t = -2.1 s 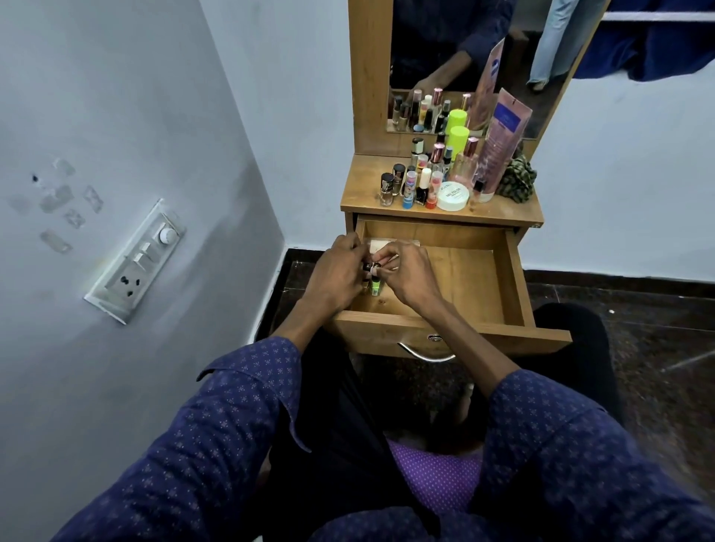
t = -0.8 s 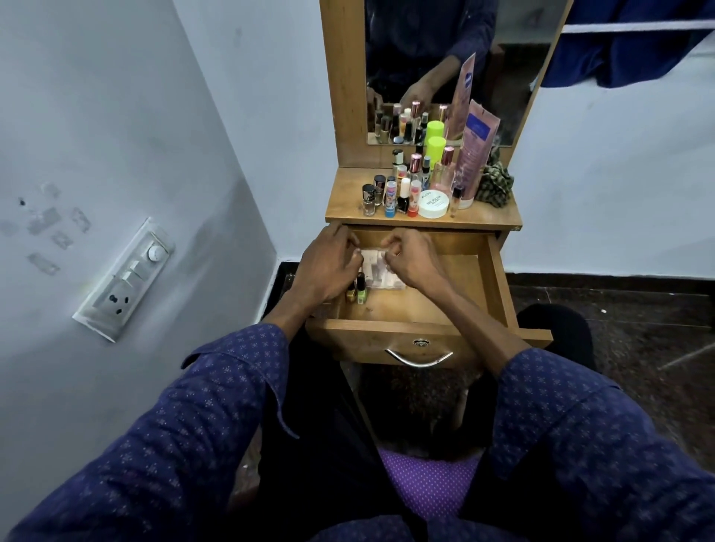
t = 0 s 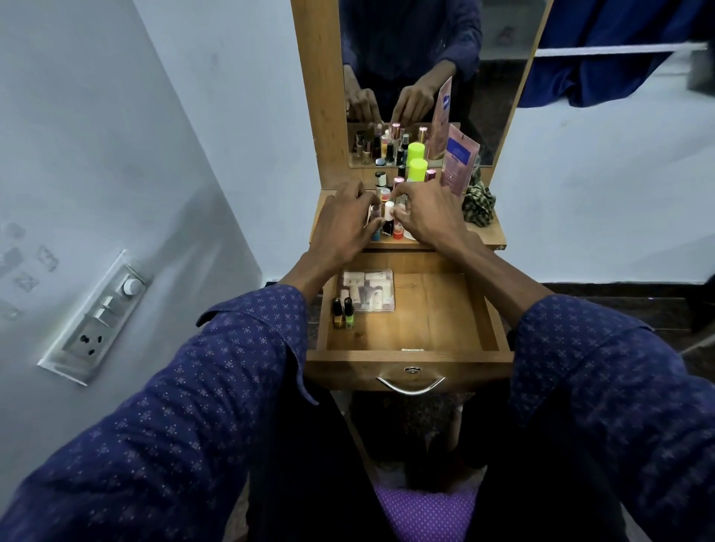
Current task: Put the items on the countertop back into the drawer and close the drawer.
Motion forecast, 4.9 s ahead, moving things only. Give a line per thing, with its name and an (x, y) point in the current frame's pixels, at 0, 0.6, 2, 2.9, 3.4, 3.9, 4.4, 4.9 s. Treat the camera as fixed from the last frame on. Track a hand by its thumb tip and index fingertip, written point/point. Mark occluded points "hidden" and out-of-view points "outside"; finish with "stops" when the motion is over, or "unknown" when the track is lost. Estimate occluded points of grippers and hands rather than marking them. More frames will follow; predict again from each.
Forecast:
blue lip balm with purple cap: (377, 224) (373, 226) (340, 336) hidden hidden (334, 343) stops
dark nail polish with white cap: (388, 219) (385, 218) (360, 320) (345, 324) (352, 328) (335, 326) stops
red lip balm with pink cap: (399, 226) (399, 226) (399, 226) (399, 226) (399, 226) (399, 226) (399, 223) (383, 245)
left hand: (380, 216)/(376, 205) (369, 219)/(369, 213) (340, 342)/(342, 333) (330, 343)/(341, 340) (323, 344)/(341, 343) (347, 324)/(347, 322) (364, 227)/(356, 216) (356, 233)/(341, 210)
right hand: (395, 203)/(395, 188) (387, 204)/(391, 198) (372, 311)/(375, 311) (343, 325)/(347, 321) (354, 336)/(356, 327) (386, 292)/(385, 288) (402, 215)/(407, 197) (379, 238)/(387, 230)

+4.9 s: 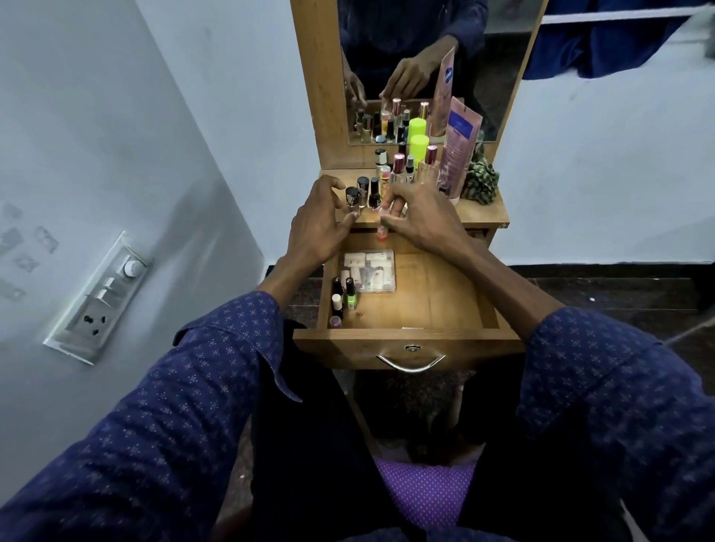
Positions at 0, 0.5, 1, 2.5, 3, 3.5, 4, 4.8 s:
red lip balm with pink cap: (383, 224) (353, 313) (344, 320) stops
glitter nail polish with wide black cap: (352, 200) (352, 200) (353, 201) (338, 307) (344, 308) stops
glitter nail polish with wide black cap: (363, 191) (363, 191) (363, 191) (363, 191) (363, 191) (363, 191) (363, 190) (346, 192)
pale nail polish with wide black cap: (381, 161) (381, 161) (381, 161) (381, 161) (381, 161) (381, 161) (381, 161) (359, 151)
left hand: (356, 211)/(340, 188) (356, 209)/(342, 184) (356, 200)/(344, 191) (333, 314)/(337, 306) (343, 308)/(341, 305) (358, 218)/(352, 211) (359, 190)/(361, 172) (348, 186)/(341, 183)
right hand: (379, 217)/(387, 208) (351, 317)/(357, 307) (340, 324)/(352, 321) (355, 314)/(346, 320) (359, 311)/(353, 322) (392, 209)/(389, 209) (407, 146)/(406, 144) (381, 135)/(374, 135)

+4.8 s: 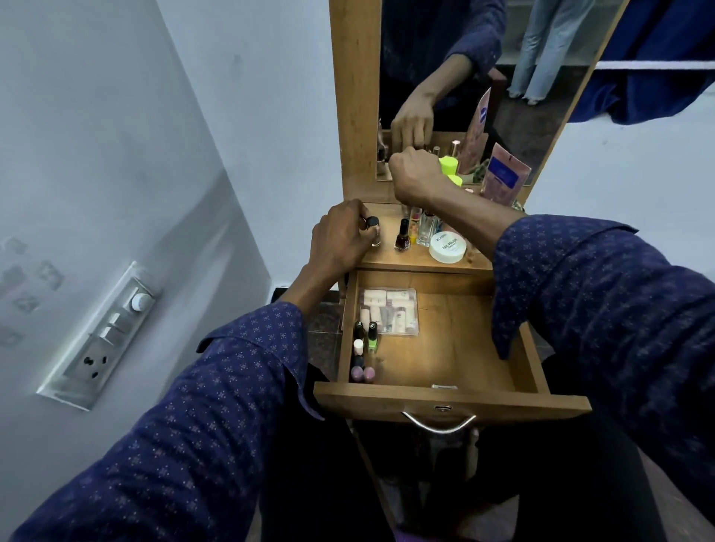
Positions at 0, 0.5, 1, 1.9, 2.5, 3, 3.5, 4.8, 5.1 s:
glitter nail polish with wide black cap: (373, 231) (364, 232) (377, 316) (372, 359) (374, 363) (375, 362) hidden hidden hidden
pale nail polish with wide black cap: (390, 191) (375, 184) (401, 282) (384, 365) (383, 369) stops
left hand: (376, 227)/(368, 222) (370, 232)/(362, 226) (375, 316)/(370, 308) (366, 365)/(372, 355) (362, 358)/(372, 358) (366, 356)/(373, 356) (375, 348)/(383, 349) (424, 216)/(417, 210) (425, 218)/(421, 213)
right hand: (413, 175)/(404, 173) (391, 173)/(385, 167) (405, 283)/(404, 270) (387, 374)/(383, 362) (392, 371)/(383, 366) (395, 368)/(383, 364) (400, 363)/(384, 365) (489, 242)/(490, 227) (483, 242)/(484, 230)

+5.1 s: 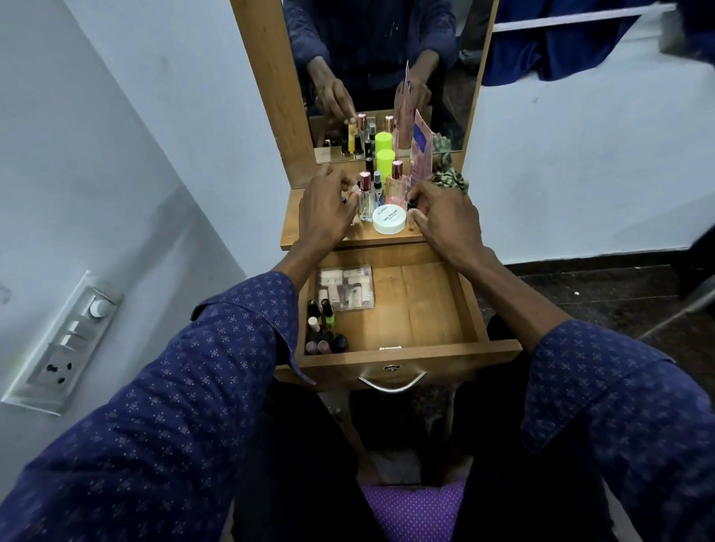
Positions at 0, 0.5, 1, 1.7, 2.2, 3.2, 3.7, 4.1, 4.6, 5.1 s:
yellow lip balm with pink cap: (354, 201) (363, 217) (362, 334) (342, 338) (343, 343) (335, 348) stops
small peach bottle with black cap: (412, 212) (414, 229) (389, 324) (375, 333) stops
left hand: (357, 193)/(353, 189) (364, 215)/(361, 208) (362, 330)/(362, 317) (338, 331)/(341, 318) (340, 341)/(348, 331) (340, 339)/(350, 339) (356, 332)/(349, 334) unknown
right hand: (413, 208)/(414, 197) (412, 226)/(418, 215) (387, 326)/(389, 316) (376, 336)/(375, 323) (376, 342)/(377, 328) (372, 345)/(375, 328) (372, 344)/(375, 326) (372, 343)/(375, 326) (374, 251)/(377, 252) (385, 175)/(379, 162)

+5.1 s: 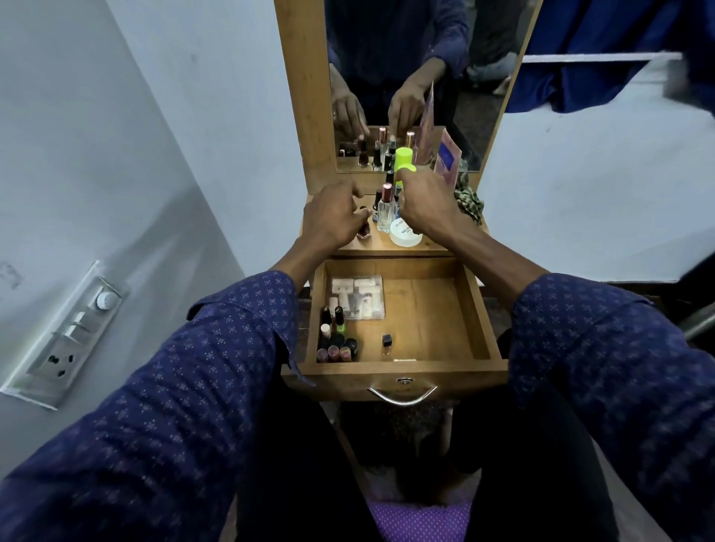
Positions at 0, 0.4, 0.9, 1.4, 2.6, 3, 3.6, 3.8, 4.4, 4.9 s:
dark maroon nail polish with slim black cap: (364, 226) (362, 226) (364, 227) (353, 304) (340, 327) (340, 329) (338, 334) hidden hidden hidden
blue nail polish with dark cap: (402, 209) (404, 213) (407, 218) (378, 317) (356, 348) stops
left hand: (370, 207)/(360, 194) (364, 212)/(361, 209) (353, 220)/(357, 212) (346, 297)/(349, 291) (345, 318)/(334, 312) (345, 322)/(334, 317) (338, 332)/(335, 327) (338, 332)/(336, 326) (350, 323)/(349, 319) (356, 317)/(352, 319)
right hand: (408, 188)/(402, 175) (410, 188)/(402, 186) (415, 200)/(415, 190) (377, 298)/(382, 295) (354, 334)/(368, 352) (361, 331)/(368, 351) (368, 341)/(351, 335) (362, 346)/(354, 353) (396, 308)/(377, 313) (378, 356)/(376, 351)

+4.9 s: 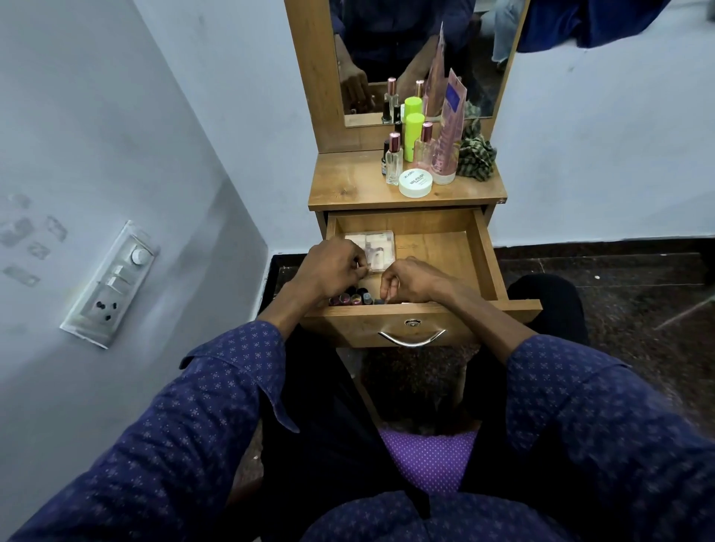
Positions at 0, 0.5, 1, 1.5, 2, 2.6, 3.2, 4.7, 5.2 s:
small peach bottle with black cap: hidden (367, 266) (377, 265) (381, 266) stops
slim clear perfume bottle with pink cap: (393, 159) (393, 159) (393, 159) (393, 159) (393, 159) (393, 159) (389, 158) (411, 263) (411, 264)
small pale nail polish with slim black cap: (384, 160) (384, 160) (384, 160) (384, 160) (384, 160) (384, 160) hidden (366, 276) hidden
left hand: (366, 266)/(362, 268) (353, 250)/(353, 248) (351, 249)/(350, 248) (361, 250)/(364, 247) (356, 246)/(357, 242) (372, 169)/(371, 147) (383, 166)/(386, 151) (360, 274)/(369, 269) (361, 279)/(368, 284)
right hand: (389, 304)/(387, 300) (375, 275)/(376, 267) (377, 276)/(381, 265) (385, 276)/(385, 266) (389, 277)/(388, 265) (404, 154)/(411, 139) (387, 158)/(397, 149) (411, 269)/(414, 252) (411, 271)/(413, 251)

